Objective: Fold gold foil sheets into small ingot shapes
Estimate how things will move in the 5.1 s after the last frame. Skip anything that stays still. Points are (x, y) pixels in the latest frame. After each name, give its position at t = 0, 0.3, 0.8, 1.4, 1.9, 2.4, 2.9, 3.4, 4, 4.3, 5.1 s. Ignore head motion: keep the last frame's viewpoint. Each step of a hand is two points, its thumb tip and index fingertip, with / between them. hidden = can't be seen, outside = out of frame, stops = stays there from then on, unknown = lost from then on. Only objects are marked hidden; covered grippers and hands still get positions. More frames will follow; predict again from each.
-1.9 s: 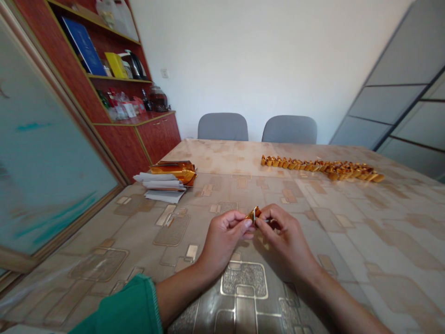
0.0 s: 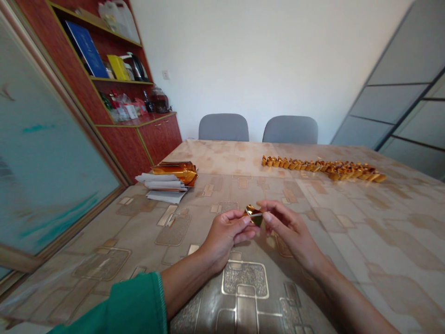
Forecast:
right hand: (264, 214)/(259, 209) (257, 220)/(261, 223) (257, 223)/(260, 220) (258, 220)/(262, 228) (257, 220)/(259, 225) (255, 219)/(256, 220) (256, 215)/(256, 223) (252, 223)/(253, 229) (257, 217)/(260, 222) (254, 220)/(262, 227) (260, 216)/(259, 223)

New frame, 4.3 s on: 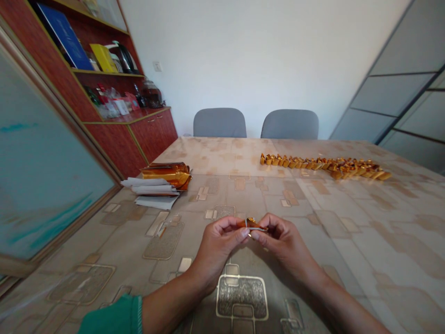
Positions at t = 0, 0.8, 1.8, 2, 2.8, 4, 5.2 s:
folded gold foil ingot: (252, 225) (250, 222) (251, 230) (249, 235) (250, 229) (253, 248) (254, 243)
left hand: (253, 229)/(247, 228) (244, 227)/(242, 231) (245, 233)/(241, 236) (248, 238)/(244, 241) (247, 231)/(243, 233) (253, 232)/(251, 242) (251, 231)/(252, 237)
right hand: (252, 232)/(261, 237) (258, 226)/(258, 233) (247, 241)/(248, 233) (252, 230)/(253, 240) (248, 230)/(251, 233) (258, 240)/(254, 249) (258, 232)/(266, 247)

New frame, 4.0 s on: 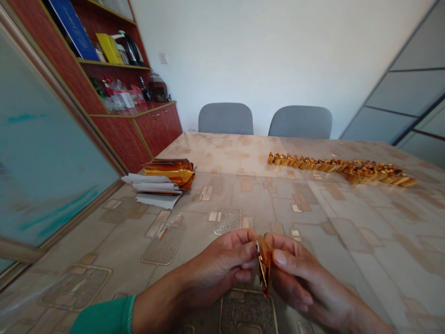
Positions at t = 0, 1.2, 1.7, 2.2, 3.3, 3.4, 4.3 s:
left hand: (265, 246)/(261, 254) (261, 243)/(261, 249) (256, 249)/(257, 244) (257, 248)/(255, 245) (259, 242)/(254, 240) (259, 244)/(255, 242) (264, 253)/(256, 240)
right hand: (270, 255)/(264, 264) (269, 243)/(278, 262) (268, 245)/(278, 263) (267, 246)/(279, 263) (269, 241)/(290, 269) (270, 241)/(289, 272) (265, 244)/(287, 272)

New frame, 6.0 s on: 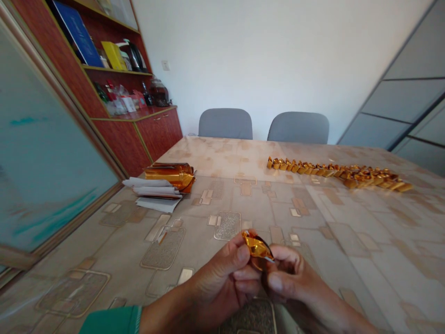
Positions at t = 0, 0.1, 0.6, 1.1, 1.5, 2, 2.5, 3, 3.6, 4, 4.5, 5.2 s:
folded gold foil ingot: (258, 250) (259, 252) (268, 262) (264, 260) (261, 259) (260, 260) (257, 258) (255, 257) (266, 250) (260, 244) (255, 242) (261, 243)
left hand: (250, 249)/(260, 240) (250, 251)/(260, 243) (256, 248)/(262, 243) (260, 251)/(261, 244) (259, 251)/(261, 242) (264, 255)/(265, 245) (262, 250)/(266, 248) (260, 254)/(262, 249) (266, 269)/(271, 234) (267, 265)/(262, 238) (261, 255)/(253, 232) (263, 255)/(254, 236)
right hand: (274, 280)/(264, 274) (279, 258)/(268, 275) (276, 256)/(279, 274) (272, 258)/(277, 276) (271, 259)/(270, 275) (266, 264)/(262, 270) (265, 253)/(266, 271) (265, 254)/(276, 286) (277, 248)/(277, 264) (272, 246)/(268, 248) (261, 254)/(257, 244) (260, 253)/(258, 242)

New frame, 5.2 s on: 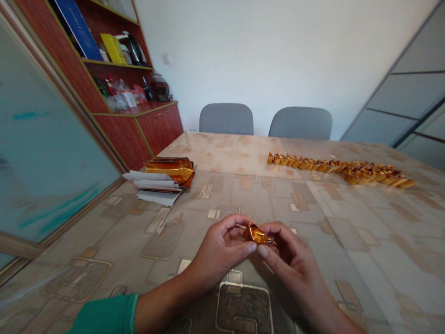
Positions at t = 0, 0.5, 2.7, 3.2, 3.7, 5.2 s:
folded gold foil ingot: (258, 235) (259, 233) (344, 175) stops
left hand: (260, 247)/(252, 229) (261, 247)/(256, 226) (248, 249)/(256, 241) (146, 176)/(156, 171) unknown
right hand: (257, 244)/(256, 235) (259, 241)/(257, 231) (353, 183)/(350, 186) unknown

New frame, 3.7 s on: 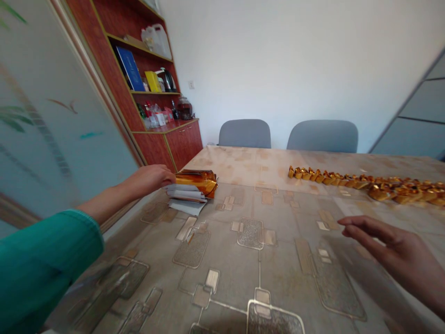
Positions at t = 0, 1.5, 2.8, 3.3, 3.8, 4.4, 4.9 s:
gold foil sheet with white back: hidden (309, 282) (290, 295) (289, 295) (288, 294) (293, 295) (292, 293)
right hand: (348, 230)/(340, 229) (340, 313)/(323, 301) (328, 309)/(338, 332) (324, 301)/(333, 319) (324, 297)/(337, 319) (327, 296)/(325, 281) outside/(294, 312)

